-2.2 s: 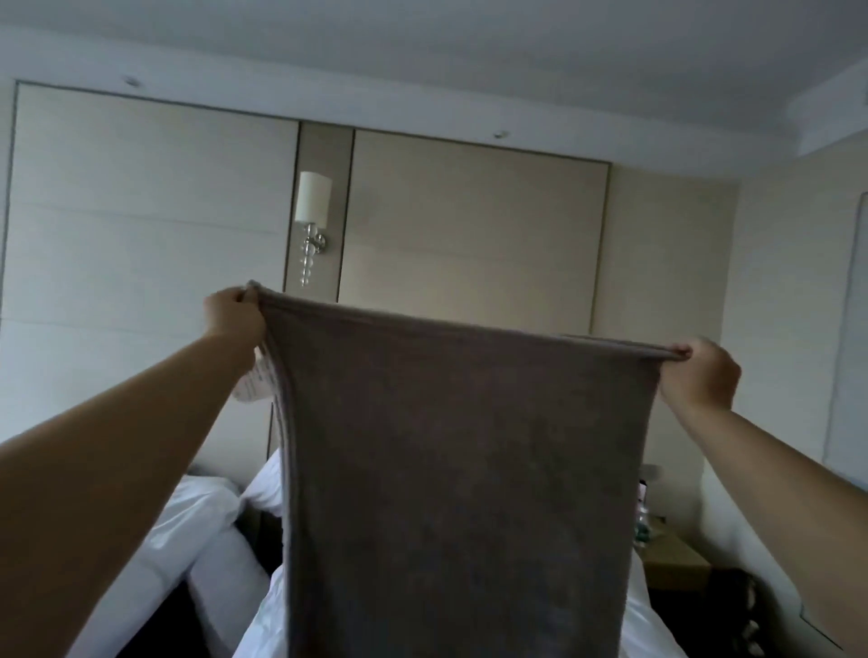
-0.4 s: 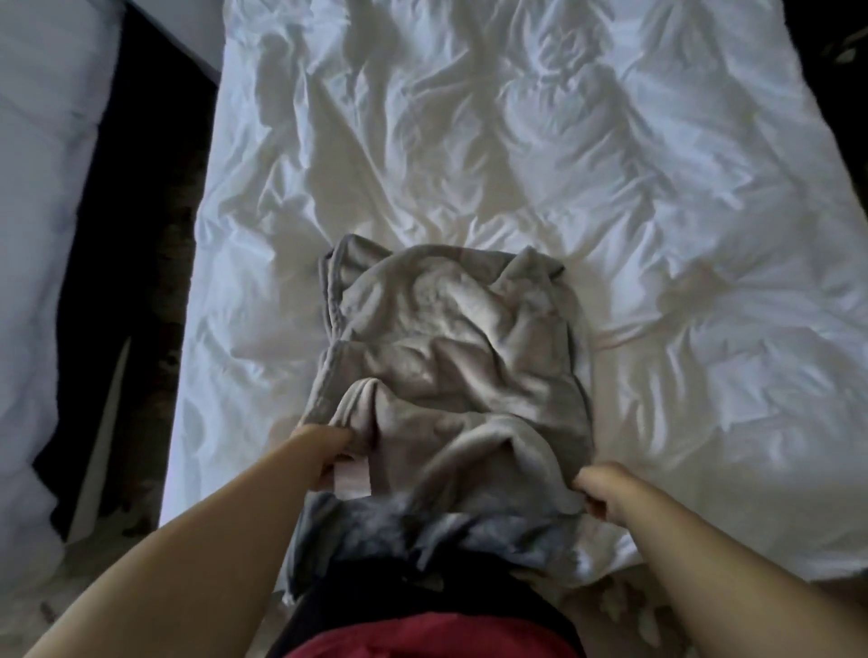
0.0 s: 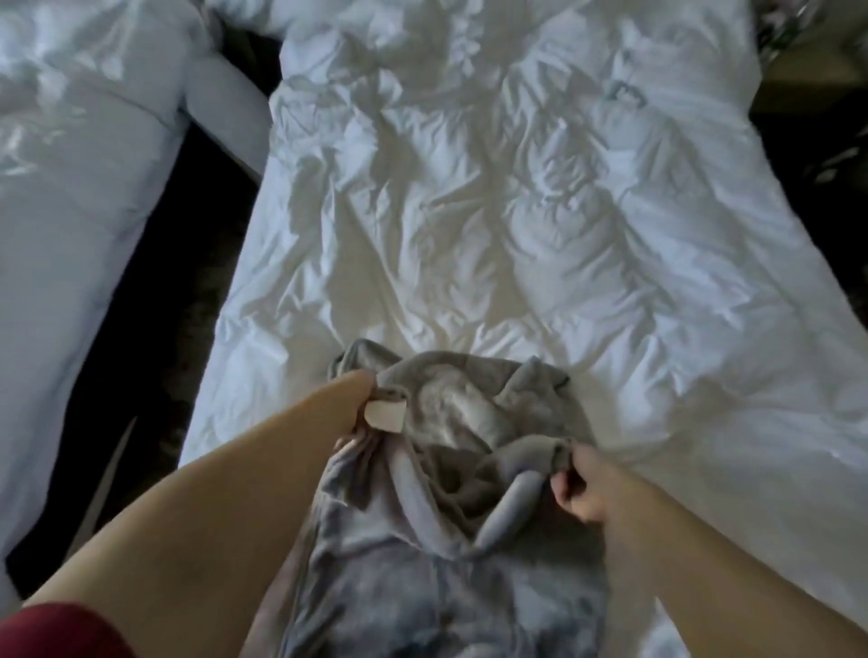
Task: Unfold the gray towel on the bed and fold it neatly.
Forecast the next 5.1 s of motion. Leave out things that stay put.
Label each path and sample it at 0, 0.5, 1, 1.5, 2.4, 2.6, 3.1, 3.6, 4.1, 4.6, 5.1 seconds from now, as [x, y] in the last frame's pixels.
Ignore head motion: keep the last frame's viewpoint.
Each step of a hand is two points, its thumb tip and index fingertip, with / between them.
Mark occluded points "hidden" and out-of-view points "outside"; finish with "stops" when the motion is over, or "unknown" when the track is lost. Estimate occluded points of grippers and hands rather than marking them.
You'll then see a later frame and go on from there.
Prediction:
gray fleece towel: [454, 509] [457, 280] [444, 363] [454, 374] [455, 362] [453, 362] [460, 407] [469, 540] [457, 625] [460, 566] [459, 461]
left hand: [378, 390]/[395, 400] [373, 218]/[364, 235] [383, 429]/[369, 440] [365, 385]/[349, 401] [354, 511]/[328, 521] [362, 548]/[352, 564] [272, 631]/[277, 625] outside outside outside [265, 638]/[275, 619]
right hand: [545, 440]/[550, 448] [626, 256]/[616, 256] [524, 457]/[521, 470] [574, 388]/[578, 411] [566, 544]/[565, 551] [570, 547]/[565, 555] [676, 652]/[670, 646] outside outside outside [679, 643]/[678, 656]

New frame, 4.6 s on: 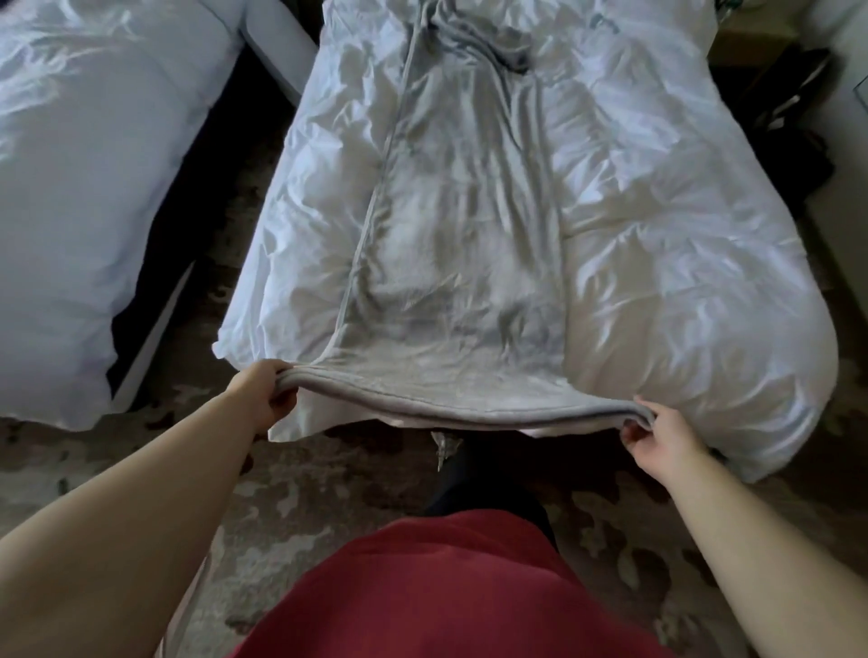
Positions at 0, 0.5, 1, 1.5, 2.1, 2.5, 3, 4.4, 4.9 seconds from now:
gray fleece towel: [461, 231] [461, 223] [462, 268] [461, 259] [475, 154] [458, 250] [461, 262] [466, 223] [464, 266]
left hand: [289, 372]/[289, 372] [339, 247]/[341, 255] [364, 344]/[357, 360] [354, 306]/[355, 317] [302, 162]/[286, 176] [296, 342]/[299, 346] [305, 336]/[313, 337] [374, 314]/[366, 325] [360, 322]/[365, 349]
right hand: [631, 403]/[633, 396] [598, 278]/[595, 273] [537, 374]/[530, 384] [560, 342]/[556, 355] [680, 231]/[681, 235] [639, 389]/[644, 393] [638, 389]/[638, 401] [546, 345]/[542, 349] [544, 350]/[535, 371]

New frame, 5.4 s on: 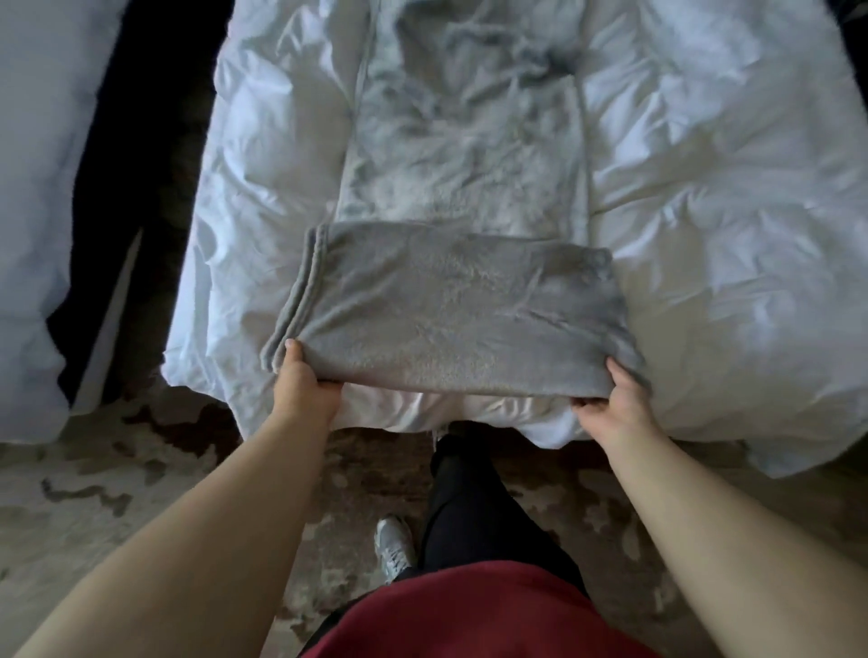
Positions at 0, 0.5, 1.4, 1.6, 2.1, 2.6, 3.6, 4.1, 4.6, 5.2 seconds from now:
gray fleece towel: [461, 217] [466, 312] [481, 212] [475, 199] [475, 199] [475, 228] [463, 357] [460, 373] [471, 291] [472, 262]
left hand: [298, 328]/[315, 339] [255, 444]/[265, 445] [311, 215]/[323, 221] [328, 255]/[339, 258] [358, 349]/[348, 353] [356, 287]/[366, 303] [290, 466]/[281, 458] [278, 474]/[273, 466] [312, 332]/[316, 339] [354, 281]/[337, 289]
right hand: [601, 351]/[589, 355] [626, 504]/[627, 504] [679, 257]/[664, 264] [630, 274]/[620, 282] [586, 357]/[578, 363] [585, 332]/[569, 346] [611, 494]/[610, 493] [619, 515]/[615, 513] [623, 374]/[622, 381] [595, 323]/[595, 329]

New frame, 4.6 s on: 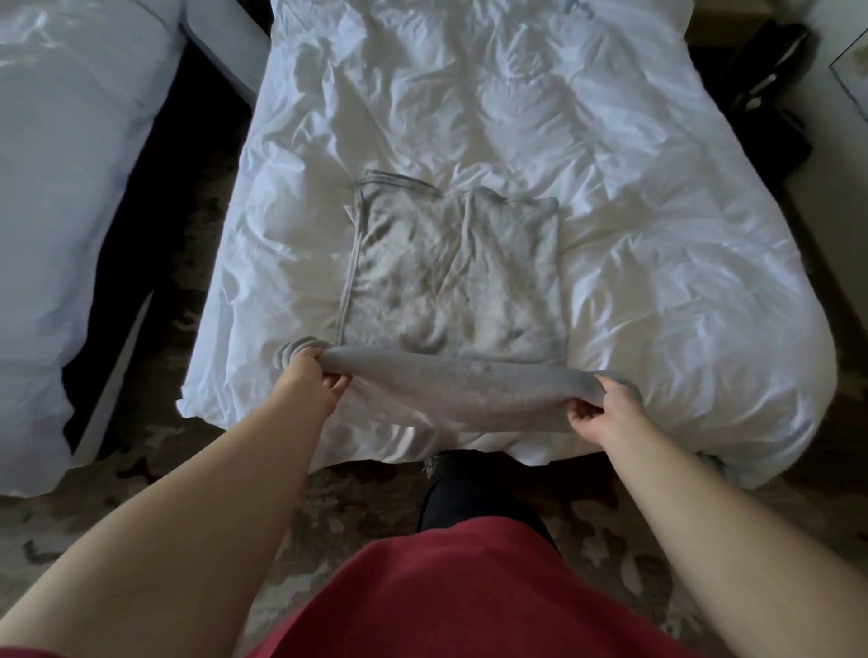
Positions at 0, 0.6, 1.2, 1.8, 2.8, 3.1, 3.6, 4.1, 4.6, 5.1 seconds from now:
gray fleece towel: [456, 312] [456, 295] [457, 287] [454, 278] [450, 317] [425, 321] [432, 323] [445, 333] [456, 318] [452, 358]
left hand: [328, 347]/[328, 356] [358, 312]/[343, 321] [375, 226]/[349, 234] [378, 203]/[372, 212] [411, 301]/[418, 313] [359, 321]/[365, 323] [296, 301]/[322, 326] [334, 337]/[332, 342] [301, 301]/[305, 294] [334, 391]/[326, 397]
right hand: [584, 371]/[583, 377] [562, 340]/[561, 343] [556, 239]/[554, 242] [551, 205]/[557, 195] [488, 292]/[487, 296] [418, 261]/[418, 269] [401, 348]/[390, 343] [516, 367]/[516, 376] [617, 303]/[610, 300] [577, 396]/[582, 400]

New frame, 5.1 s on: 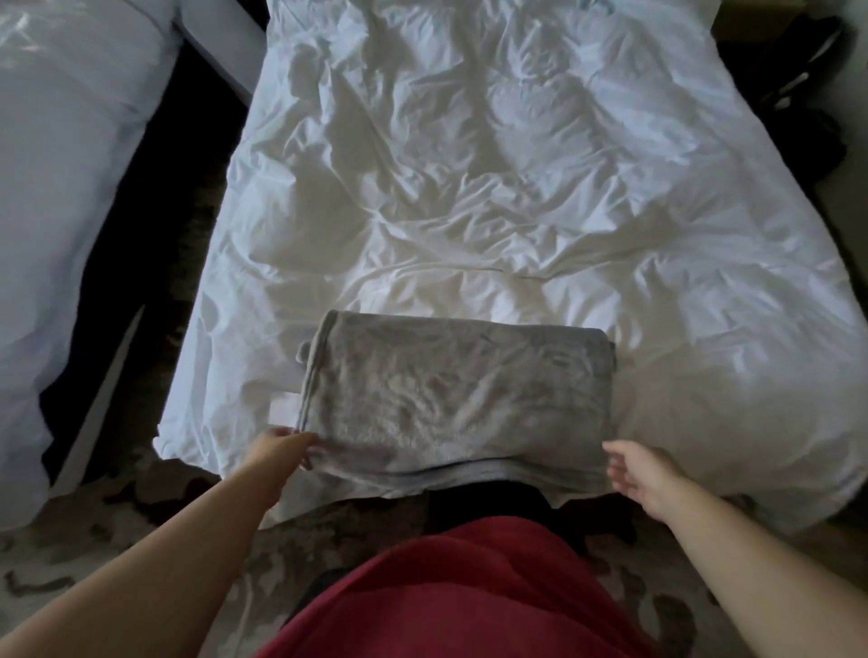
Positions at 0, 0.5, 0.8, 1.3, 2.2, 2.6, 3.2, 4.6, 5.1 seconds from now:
gray fleece towel: [456, 403] [458, 395] [470, 339] [462, 319] [459, 331] [460, 333] [456, 334] [391, 320] [390, 322]
left hand: [319, 444]/[311, 451] [358, 369]/[344, 378] [343, 310]/[347, 323] [339, 307]/[323, 312] [378, 325]/[352, 302] [448, 312]/[454, 296] [461, 317]/[473, 316] [368, 310]/[355, 307] [335, 300]/[324, 269]
right hand: [600, 448]/[606, 454] [562, 377]/[557, 384] [590, 313]/[582, 315] [571, 304]/[589, 317] [554, 332]/[569, 312] [572, 318]/[575, 327] [559, 325]/[557, 337] [400, 290]/[388, 289] [383, 337]/[385, 304]

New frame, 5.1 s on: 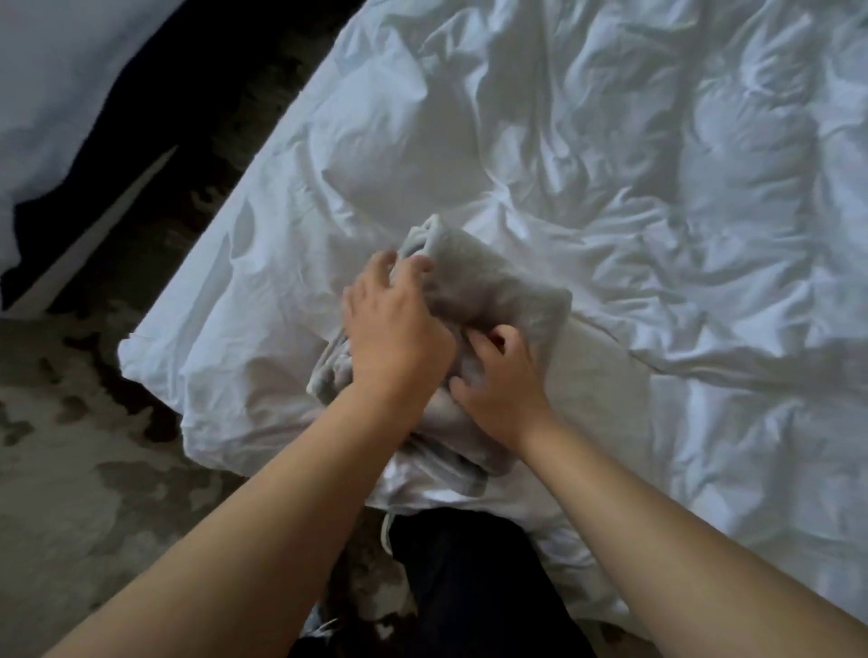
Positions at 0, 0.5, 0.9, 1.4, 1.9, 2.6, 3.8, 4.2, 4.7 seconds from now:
gray fleece towel: [458, 346] [442, 353] [442, 353] [442, 353] [442, 353] [442, 353] [442, 353] [442, 353] [430, 349]
left hand: [419, 319]/[420, 262] [469, 300]/[464, 258] [446, 312]/[435, 270] [443, 317]/[434, 280] [458, 301]/[455, 256] [426, 426]/[435, 322] [405, 372]/[386, 329] [414, 373]/[399, 332] [448, 381]/[409, 407]
right hand: [450, 377]/[467, 329] [498, 314]/[522, 280] [478, 334]/[501, 307] [472, 335]/[496, 313] [488, 328]/[517, 300] [421, 410]/[481, 384] [407, 287]/[397, 252] [434, 272]/[448, 244] [486, 299]/[506, 298]

